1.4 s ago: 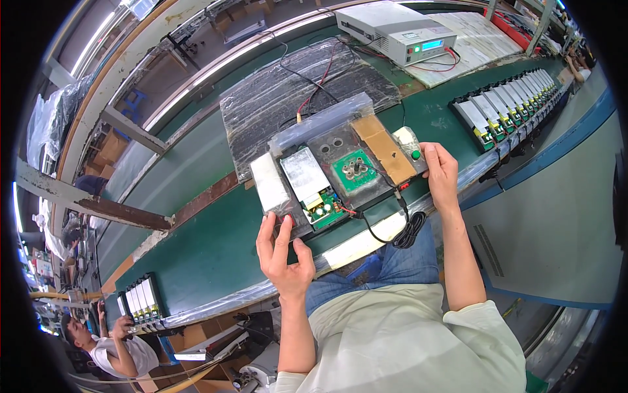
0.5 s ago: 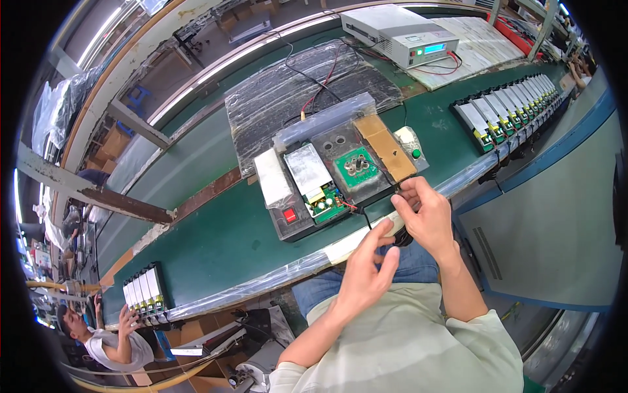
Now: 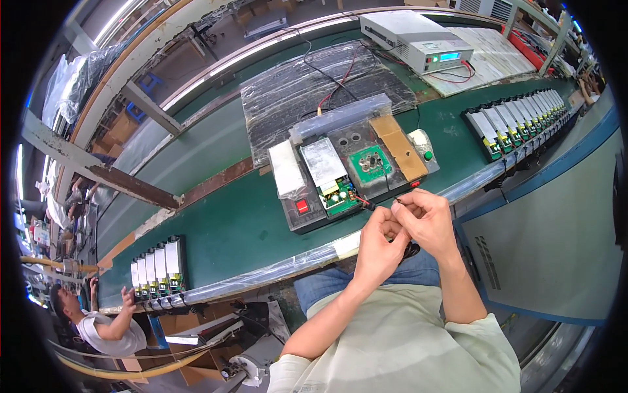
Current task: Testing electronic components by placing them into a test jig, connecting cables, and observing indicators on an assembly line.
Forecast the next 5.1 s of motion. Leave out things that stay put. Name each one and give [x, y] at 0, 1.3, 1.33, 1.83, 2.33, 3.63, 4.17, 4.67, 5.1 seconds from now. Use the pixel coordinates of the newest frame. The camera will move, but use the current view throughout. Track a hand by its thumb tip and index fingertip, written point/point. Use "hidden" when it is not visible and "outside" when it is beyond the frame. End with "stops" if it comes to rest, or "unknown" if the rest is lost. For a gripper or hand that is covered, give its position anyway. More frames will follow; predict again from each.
power supply board with silver heat sink and black cord: [328, 174] [325, 171] [326, 171] [327, 184] [466, 142] [491, 115] [516, 116] stops
short black test lead with connector: [395, 198] hidden hidden hidden [369, 209] stops
row of power supply boards: [522, 116] [522, 116] [522, 116] [522, 116] [522, 116] [534, 102] stops
left hand: [408, 226]/[403, 219] [290, 220]/[270, 202] [290, 219]/[271, 201] [289, 219]/[276, 201] [286, 221]/[275, 203] [262, 231]/[253, 214] [267, 226]/[261, 210] [281, 225]/[268, 210] [189, 272]/[167, 273]
right hand: [396, 206]/[398, 204] [323, 212]/[333, 162] [322, 212]/[331, 162] [336, 226]/[346, 183] [474, 174]/[486, 148] [485, 139]/[496, 122] [455, 158]/[459, 139] [457, 170]/[454, 160] [451, 164]/[450, 152]

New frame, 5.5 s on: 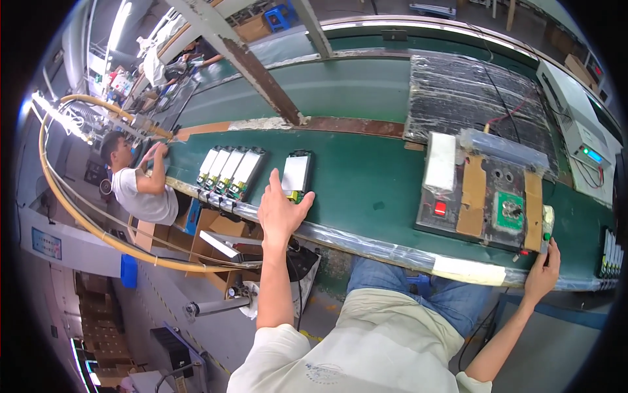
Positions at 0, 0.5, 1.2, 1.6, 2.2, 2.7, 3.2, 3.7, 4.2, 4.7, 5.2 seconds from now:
power supply board with silver heat sink and black cord: [295, 175] [413, 192] [473, 186] [474, 193] [474, 193] [474, 193] [474, 193] [469, 192] [463, 189] stops
short black test lead with connector: [472, 242] [472, 242] [472, 242] [472, 242] [472, 242] [472, 242] [472, 242] [491, 241] stops
left hand: [303, 193]/[276, 174] [405, 222]/[394, 172] [475, 215]/[458, 177] [439, 234]/[442, 186] [443, 231]/[430, 186] [441, 233]/[434, 187] [418, 313]/[448, 285] [445, 302]/[460, 290] [481, 272]/[474, 264] [487, 262]/[478, 256] [494, 269]/[493, 260]
right hand: [546, 251]/[550, 242] [542, 250]/[543, 244] [542, 250]/[542, 244] [555, 232]/[562, 220] [474, 145]/[485, 138] [500, 161]/[505, 138] [514, 265]/[522, 254] [498, 253]/[500, 244] [500, 252]/[496, 245] [495, 252]/[494, 245] [503, 250]/[502, 244]

